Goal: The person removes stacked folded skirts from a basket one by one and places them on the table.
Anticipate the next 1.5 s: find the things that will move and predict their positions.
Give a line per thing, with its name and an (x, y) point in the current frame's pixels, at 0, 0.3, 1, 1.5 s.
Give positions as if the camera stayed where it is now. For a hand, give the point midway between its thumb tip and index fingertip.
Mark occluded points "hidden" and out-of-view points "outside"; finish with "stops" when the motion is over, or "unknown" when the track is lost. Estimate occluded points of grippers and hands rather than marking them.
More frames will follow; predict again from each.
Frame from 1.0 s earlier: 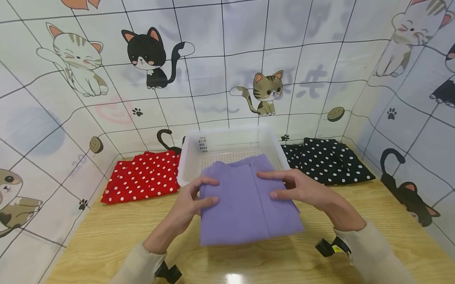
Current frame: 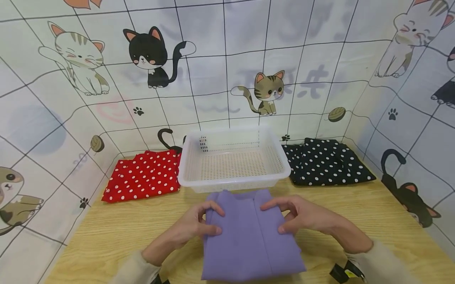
right hand: (274, 220) (272, 222) (274, 229) (273, 231)

